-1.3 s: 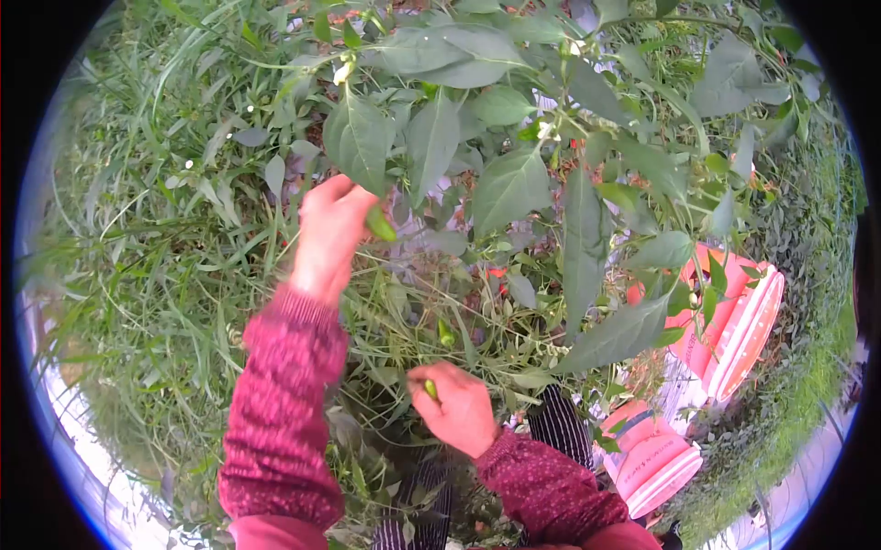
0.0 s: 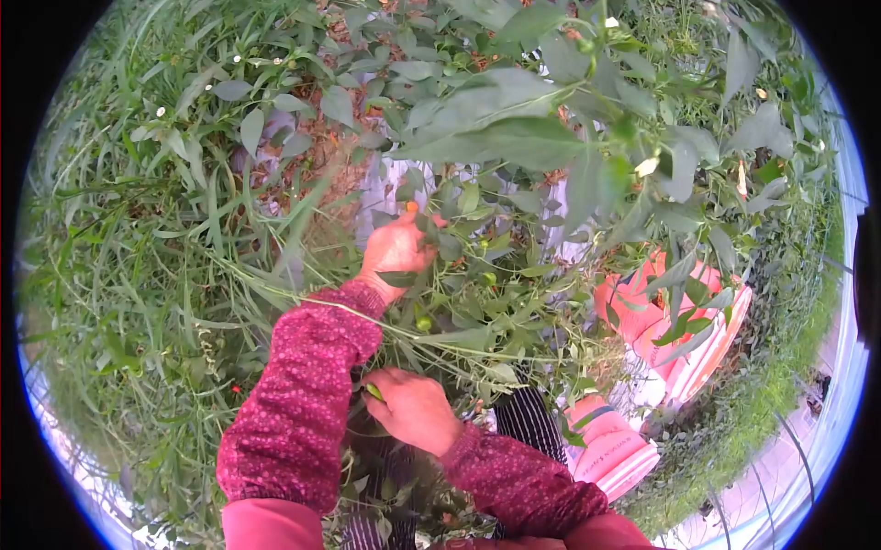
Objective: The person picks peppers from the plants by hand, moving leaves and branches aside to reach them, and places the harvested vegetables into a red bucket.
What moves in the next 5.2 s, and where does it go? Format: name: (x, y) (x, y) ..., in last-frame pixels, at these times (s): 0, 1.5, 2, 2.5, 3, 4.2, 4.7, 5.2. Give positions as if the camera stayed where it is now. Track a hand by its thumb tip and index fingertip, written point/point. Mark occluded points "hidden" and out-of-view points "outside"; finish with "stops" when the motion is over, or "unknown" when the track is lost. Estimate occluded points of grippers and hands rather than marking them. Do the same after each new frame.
handful of green and red peppers: (374, 393) (736, 377) hidden hidden hidden hidden hidden hidden
leafy pepper plant: (564, 124) (564, 124) (564, 124) (564, 124) (564, 124) (537, 273) (427, 247) (417, 224)
left hand: (430, 250)/(442, 223) (320, 278)/(320, 205) (230, 447)/(226, 440) (300, 460)/(293, 456) (265, 353)/(265, 334) (458, 387)/(478, 345) (324, 250)/(451, 212) (454, 136)/(462, 138)
right hand: (369, 401)/(370, 382) (752, 373)/(744, 360) (699, 342)/(694, 335) (689, 348)/(690, 337) (692, 348)/(694, 338) (603, 279)/(593, 264) (388, 262)/(424, 235) (379, 275)/(408, 256)

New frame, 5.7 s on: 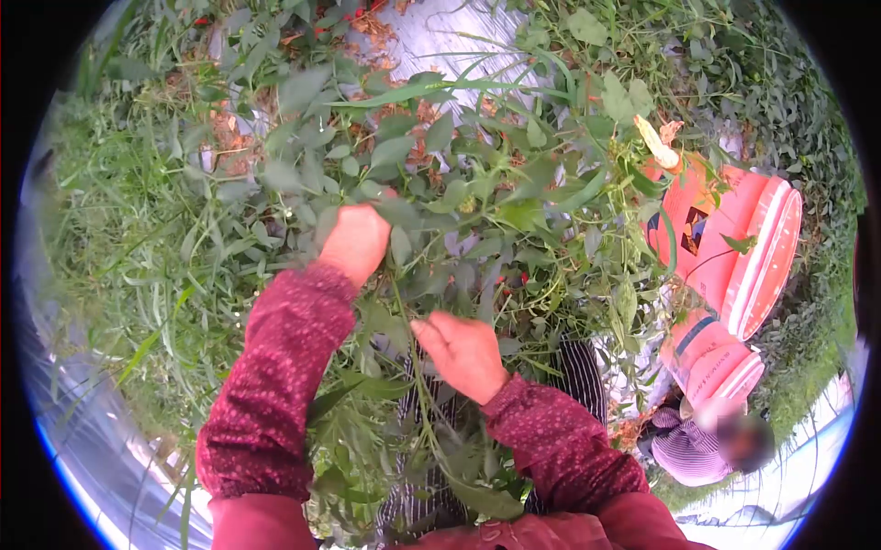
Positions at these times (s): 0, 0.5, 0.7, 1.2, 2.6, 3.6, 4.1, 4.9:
small handful of green peppers: hidden (357, 239) (452, 285) (518, 302) (445, 323) (484, 282) (497, 264) (416, 320)
leafy pepper plant: (410, 337) (412, 336) (430, 384) (435, 377) (421, 338) (422, 345) (407, 342) (408, 329)
left hand: (375, 231)/(381, 217) (389, 244)/(377, 232) (450, 315)/(441, 267) (483, 300)/(487, 284) (417, 221)/(411, 200) (440, 250)/(425, 232) (456, 216)/(448, 185) (395, 323)/(382, 290)
right hand: (414, 331)/(432, 338) (445, 277)/(433, 282) (467, 264)/(449, 248) (514, 267)/(503, 227) (430, 324)/(425, 305) (476, 250)/(469, 238) (524, 232)/(494, 217) (417, 321)/(379, 270)

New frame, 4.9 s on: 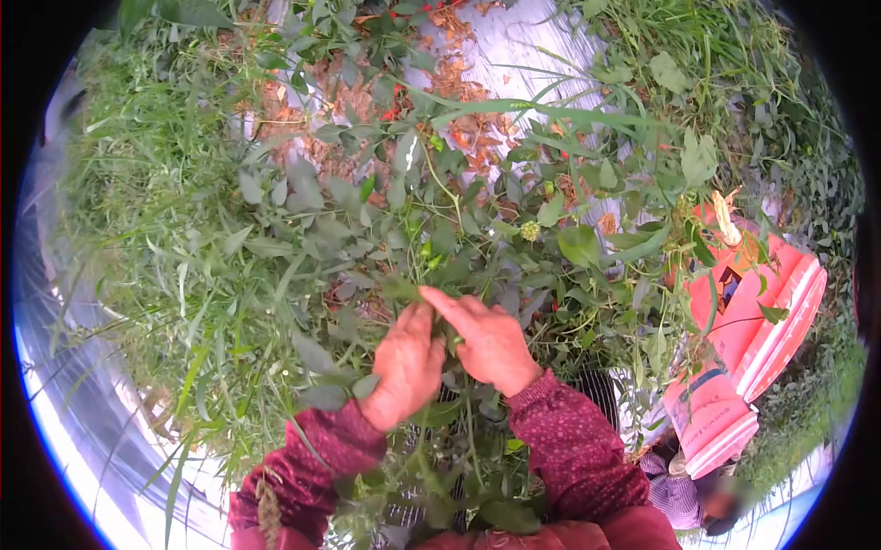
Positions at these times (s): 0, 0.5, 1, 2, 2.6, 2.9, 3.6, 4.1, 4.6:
handful of green peppers: hidden (369, 187) (379, 209) hidden hidden hidden (399, 250) (379, 221) (363, 197)
leafy pepper plant: (443, 344) (427, 332) (425, 327) (426, 320) (424, 319) (419, 321) (426, 322) (425, 322) (434, 320)
left hand: (436, 340)/(428, 303) (369, 241)/(377, 218) (391, 214)/(381, 199) (410, 233)/(409, 229) (413, 242)/(409, 221) (408, 236)/(405, 222) (414, 259)/(403, 246) (364, 201)/(344, 188) (371, 213)/(367, 197)
right hand: (458, 340)/(432, 285) (445, 353)/(424, 323) (448, 351)/(425, 321) (439, 358)/(420, 323) stops

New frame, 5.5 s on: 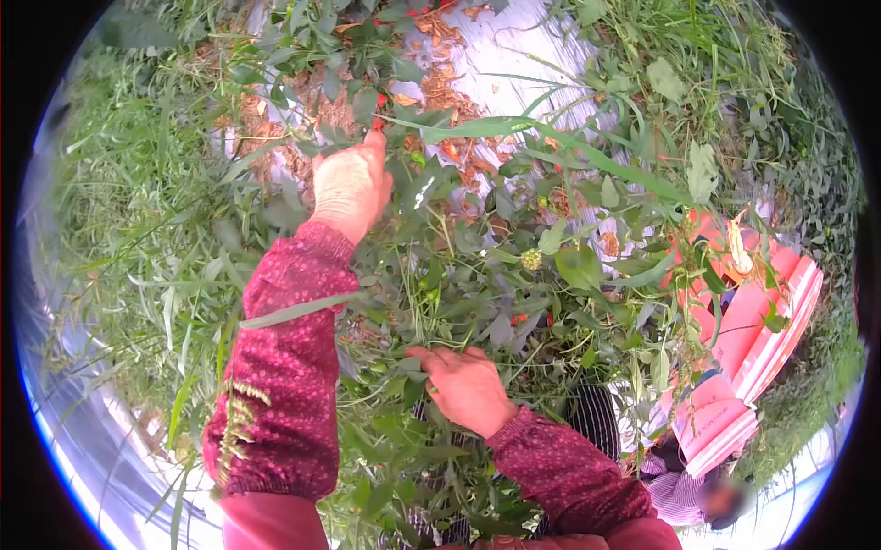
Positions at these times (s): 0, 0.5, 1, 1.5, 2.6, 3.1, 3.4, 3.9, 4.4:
red plastic bucket: (749, 302) (749, 302) (749, 302) (749, 302) (752, 309) (808, 265) (756, 97) (658, 72) (666, 85)
handful of green peppers: hidden hidden (381, 227) (645, 371) hidden hidden hidden hidden hidden
leafy pepper plant: (421, 349) (419, 345) (419, 342) (482, 374) (482, 374) hidden hidden hidden hidden
leafy pepper plant: hidden hidden hidden hidden (348, 260) (348, 260) (348, 260) (348, 260) (538, 374)
left hand: (380, 177)/(372, 161) (401, 202)/(390, 190) (396, 223)/(395, 209) (659, 389)/(669, 338) (638, 317)/(651, 241) (575, 367)/(582, 308) (579, 384)/(585, 333) (550, 280)/(557, 235) (514, 349)/(514, 328)
right hand: (434, 382)/(415, 350) (438, 388)/(420, 347) (441, 388)/(420, 345) (580, 392)/(576, 351) (755, 381)/(740, 366) (810, 419)/(803, 399) (830, 297)/(812, 270) (714, 200)/(698, 195) (472, 257)/(458, 228)

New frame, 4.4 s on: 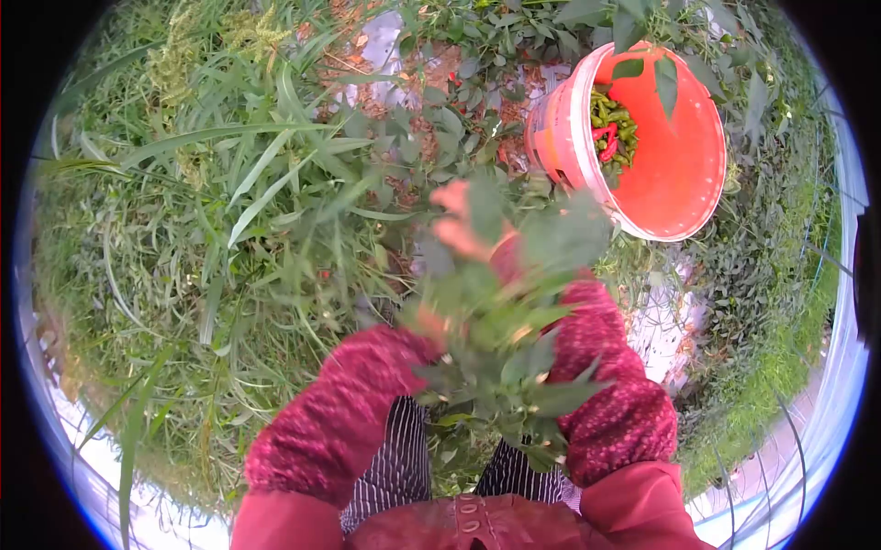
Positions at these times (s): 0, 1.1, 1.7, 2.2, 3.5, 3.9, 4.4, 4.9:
small handful of green peppers: hidden hidden hidden hidden (459, 259) (481, 249) (525, 229) hidden
leafy pepper plant: (496, 316) (517, 262) (491, 247) (489, 254) (480, 236) (497, 236) (518, 252) (491, 264)
left hand: (460, 309)/(462, 293) (493, 242)/(495, 216) (451, 239)/(461, 216) (394, 199)/(386, 191) (469, 260)/(454, 254) (480, 295)/(486, 275) (552, 226)/(542, 217) (459, 210)/(454, 202)
right hand: (454, 223)/(448, 199) (508, 306)/(501, 293) (502, 274)/(509, 236) (503, 287)/(505, 245) (464, 245)/(461, 246) (465, 248)/(464, 253) (468, 264)/(472, 258) (480, 301)/(478, 279)

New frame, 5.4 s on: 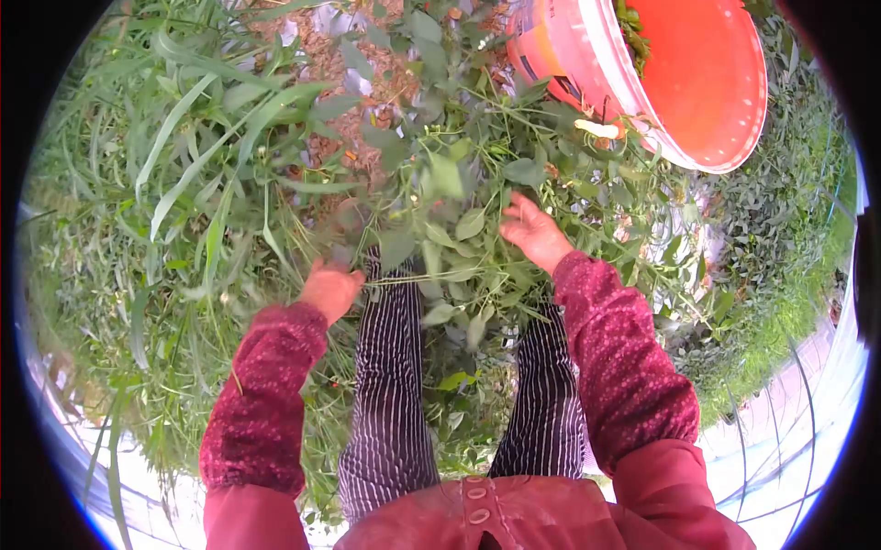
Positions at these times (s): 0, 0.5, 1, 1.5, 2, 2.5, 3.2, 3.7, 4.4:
leafy pepper plant: (468, 220) (492, 231) (478, 225) (487, 205) (487, 205) hidden hidden hidden hidden
left hand: (352, 293)/(354, 284) (333, 356)/(327, 349) (236, 412)/(236, 412) (230, 428)/(231, 428) (242, 447)/(243, 446) (215, 423)/(221, 410) outside unknown
right hand: (503, 230)/(507, 193) (512, 262)/(515, 210) (547, 274)/(535, 229) (542, 281)/(539, 233) (537, 268)/(546, 226) (533, 237)/(533, 210) (445, 34)/(451, 27) outside outside

